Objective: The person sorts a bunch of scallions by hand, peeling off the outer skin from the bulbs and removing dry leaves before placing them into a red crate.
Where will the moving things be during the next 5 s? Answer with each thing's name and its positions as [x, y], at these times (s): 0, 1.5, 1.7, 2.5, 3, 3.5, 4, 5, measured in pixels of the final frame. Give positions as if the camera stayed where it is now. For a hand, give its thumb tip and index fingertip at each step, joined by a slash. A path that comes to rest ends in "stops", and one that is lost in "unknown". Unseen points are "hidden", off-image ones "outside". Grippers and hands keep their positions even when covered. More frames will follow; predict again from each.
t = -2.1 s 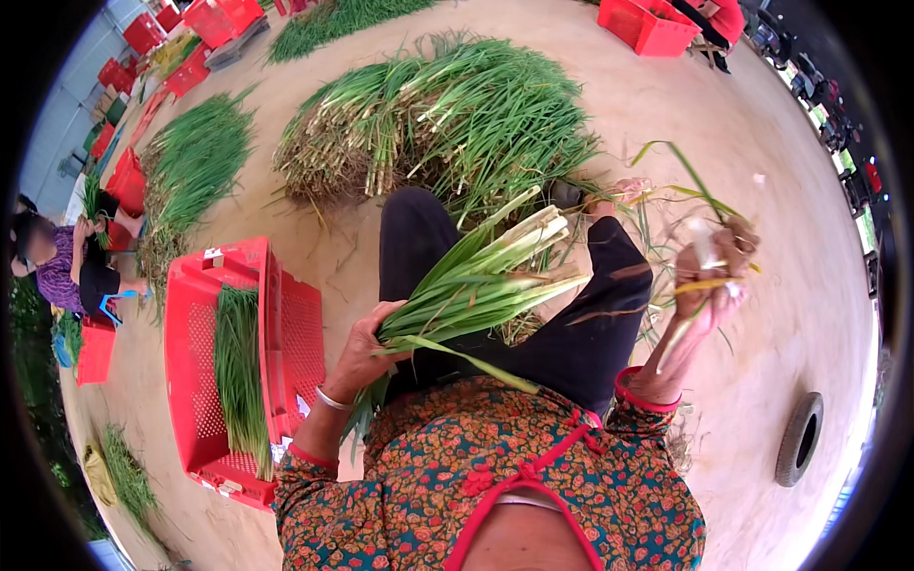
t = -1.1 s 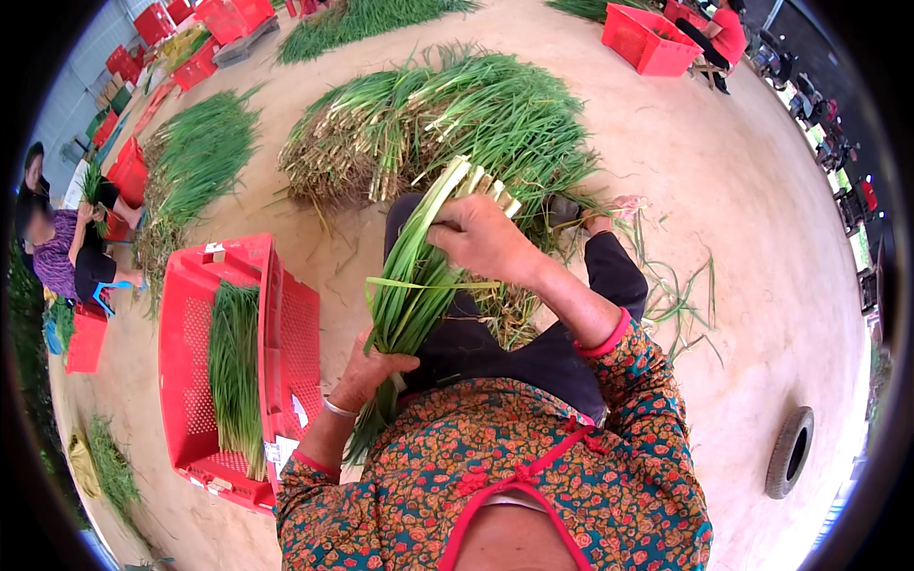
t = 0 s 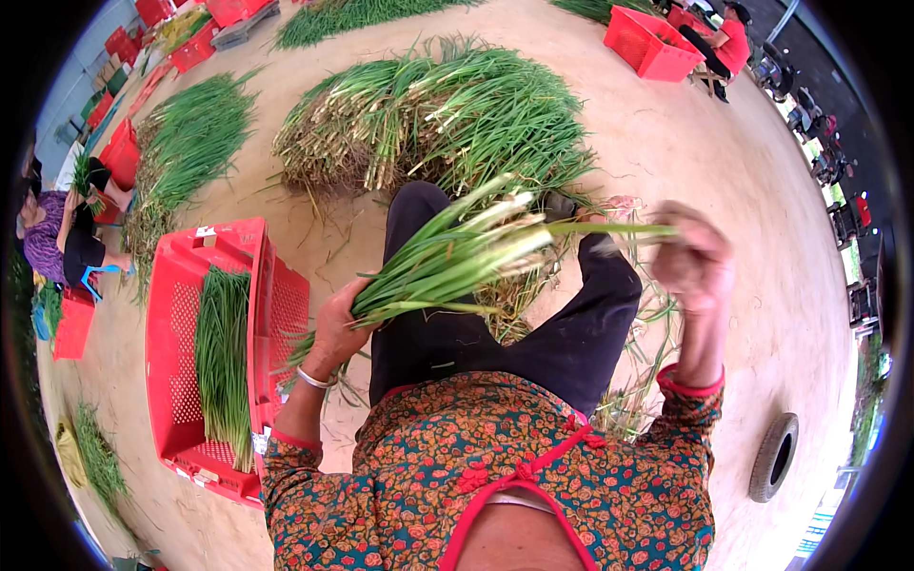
bunch of green scallions: [428, 274] [384, 235] [389, 257] [401, 257] [382, 263] [377, 267] [397, 276] [402, 276]
left hand: [386, 316]/[377, 276] [388, 342]/[392, 320] [391, 344]/[398, 320] [401, 342]/[390, 287] [387, 336]/[386, 301] [369, 332]/[397, 314] [411, 348]/[414, 322] [399, 345]/[407, 324]
right hand: [680, 216]/[664, 223] [371, 498]/[364, 439] outside/[278, 549] [453, 235]/[455, 223] [606, 120]/[594, 119] [450, 237]/[455, 206] [426, 227]/[428, 227] [519, 339]/[503, 338]

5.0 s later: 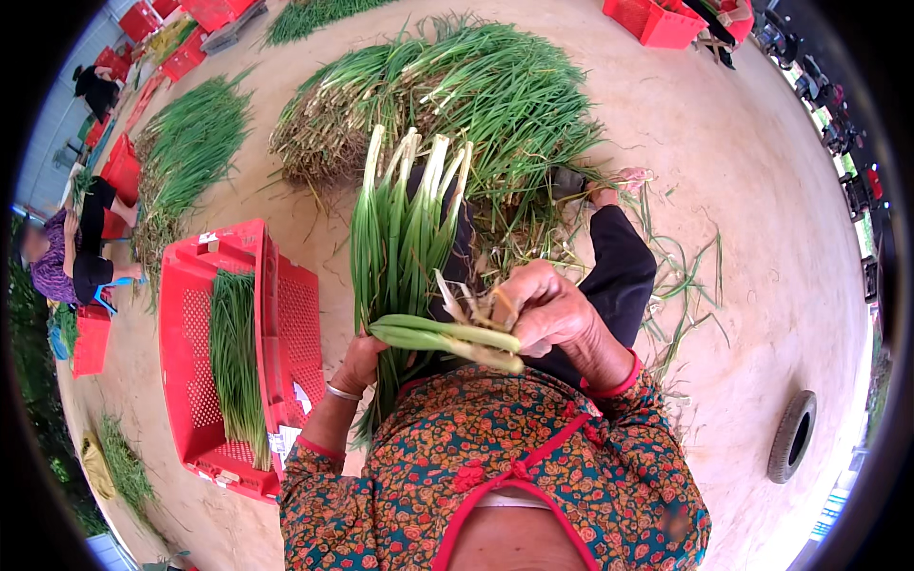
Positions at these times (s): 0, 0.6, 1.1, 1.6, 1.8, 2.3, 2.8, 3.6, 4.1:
bunch of green scallions: [398, 271] [399, 270] [402, 268] [436, 268] [424, 268] [409, 268] [409, 270] [427, 269] [422, 270]
left hand: [404, 339]/[412, 317] [398, 326]/[416, 317] [401, 325]/[418, 314] [422, 335]/[427, 316] [414, 332]/[421, 314] [403, 323]/[420, 319] [400, 322]/[422, 316] [405, 320]/[426, 317] [413, 322]/[432, 318]
right hand: [519, 337]/[503, 335] [456, 239]/[466, 218] [506, 196]/[499, 192] [562, 166]/[558, 172] [647, 139]/[641, 144] [515, 219]/[509, 222] [566, 181]/[559, 193] [676, 206]/[652, 167] [445, 215]/[450, 217]

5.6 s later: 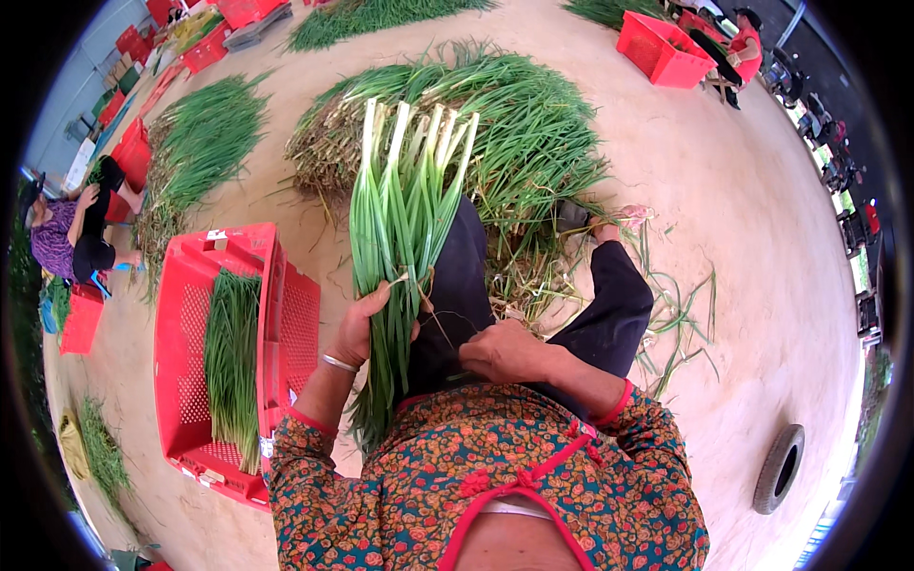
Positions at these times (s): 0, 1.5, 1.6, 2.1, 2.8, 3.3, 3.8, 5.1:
bunch of green scallions: [396, 250] [416, 261] [416, 257] [433, 269] [416, 270] [432, 281] [439, 275] [441, 285]
left hand: [384, 276]/[425, 273] [410, 361]/[427, 323] [408, 356]/[426, 319] [419, 356]/[429, 322] [412, 343]/[418, 318] [418, 355]/[422, 320] [401, 331]/[403, 296] [387, 305]/[398, 268]
right hand: [470, 371]/[474, 357] [496, 273]/[504, 260] [486, 267]/[494, 249] [492, 328]/[491, 325] [779, 401]/[771, 395] [449, 264]/[449, 251] [560, 235]/[583, 229] [503, 263]/[503, 251]

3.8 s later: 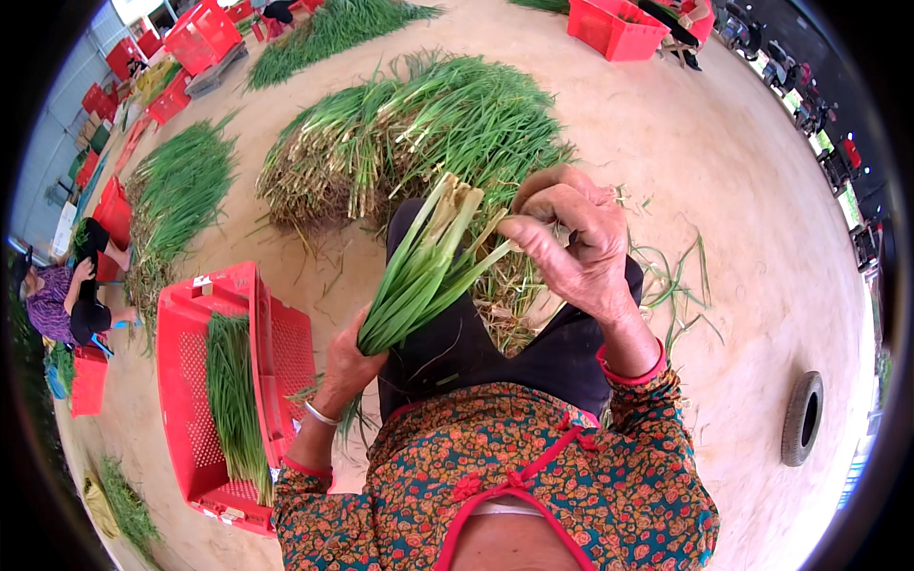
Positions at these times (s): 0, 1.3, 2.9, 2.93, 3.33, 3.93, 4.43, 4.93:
bunch of green scallions: [414, 285] [416, 295] [418, 288] [414, 287] [412, 288] [410, 291] [384, 291] [382, 304]
left hand: [386, 346]/[381, 311] [369, 323]/[373, 284] [373, 336]/[367, 296] [374, 336]/[367, 297] [378, 333]/[369, 296] [367, 329]/[363, 294] [373, 349]/[363, 318] [390, 379]/[390, 351]
right hand: [503, 227]/[525, 216] [472, 264]/[470, 252] [497, 213]/[492, 189] [486, 225]/[483, 205] [438, 264]/[437, 267] [662, 201]/[644, 202] [570, 233]/[572, 216] [544, 180]/[545, 202]

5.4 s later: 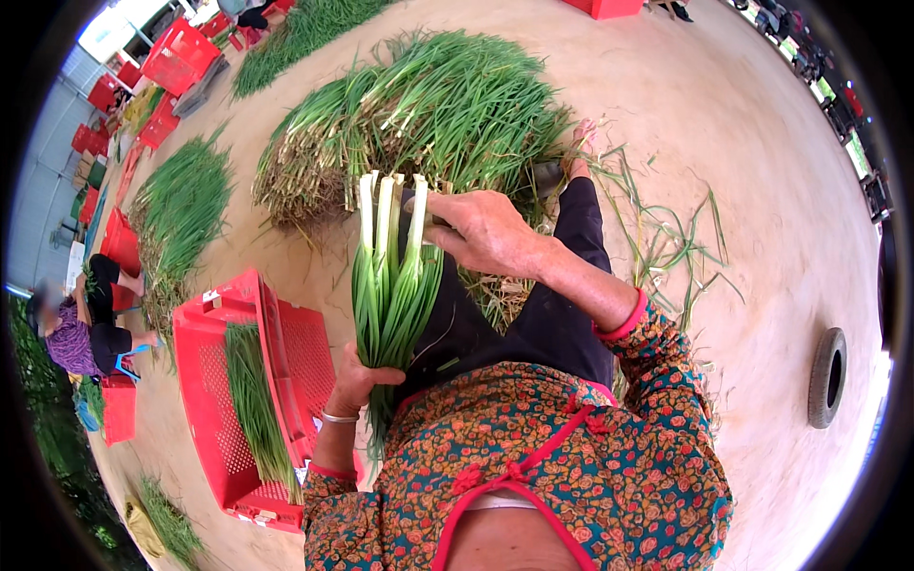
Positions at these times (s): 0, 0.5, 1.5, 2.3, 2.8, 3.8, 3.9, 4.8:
bunch of green scallions: [391, 300] [390, 300] [379, 306] [381, 300] [386, 303] [394, 231] [393, 205] [470, 182]
left hand: [400, 379]/[403, 347] [396, 384]/[404, 344] [387, 383]/[403, 345] [388, 376]/[398, 337] [394, 376]/[401, 342] [404, 303]/[402, 276] [406, 277]/[404, 247] [498, 276]/[505, 246]
right hand: [435, 234]/[432, 220] [449, 212]/[448, 212] [446, 237]/[436, 226] [448, 208]/[441, 207] [460, 199]/[460, 167] [407, 176]/[417, 166] [410, 178]/[421, 168] [459, 232]/[450, 195]

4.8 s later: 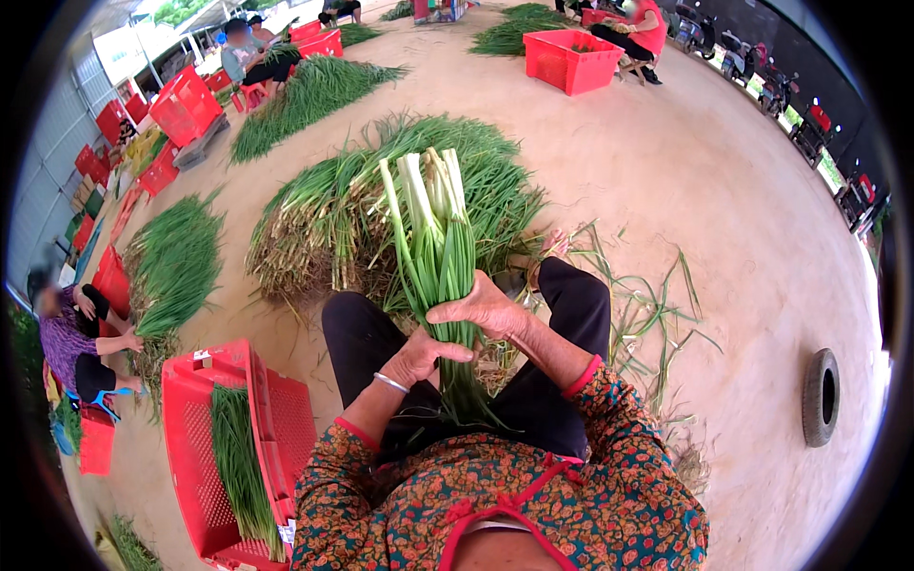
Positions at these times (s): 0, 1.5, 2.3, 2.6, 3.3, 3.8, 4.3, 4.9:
bunch of green scallions: [443, 271] [446, 286] [421, 298] [421, 270] [446, 314] [437, 281] [431, 300] [430, 304]
left hand: [469, 354]/[476, 327] [422, 447]/[420, 435] [398, 212]/[403, 181] [386, 175]/[380, 153] [483, 448]/[505, 444] [449, 417]/[467, 365] [471, 395]/[469, 386] [470, 399]/[466, 385]
right hand: [433, 316]/[425, 283] [429, 314]/[428, 285] [439, 291]/[446, 258] [469, 347]/[474, 342] [473, 314]/[421, 315] [439, 329]/[412, 300] [461, 314]/[473, 282] [473, 222]/[479, 219]

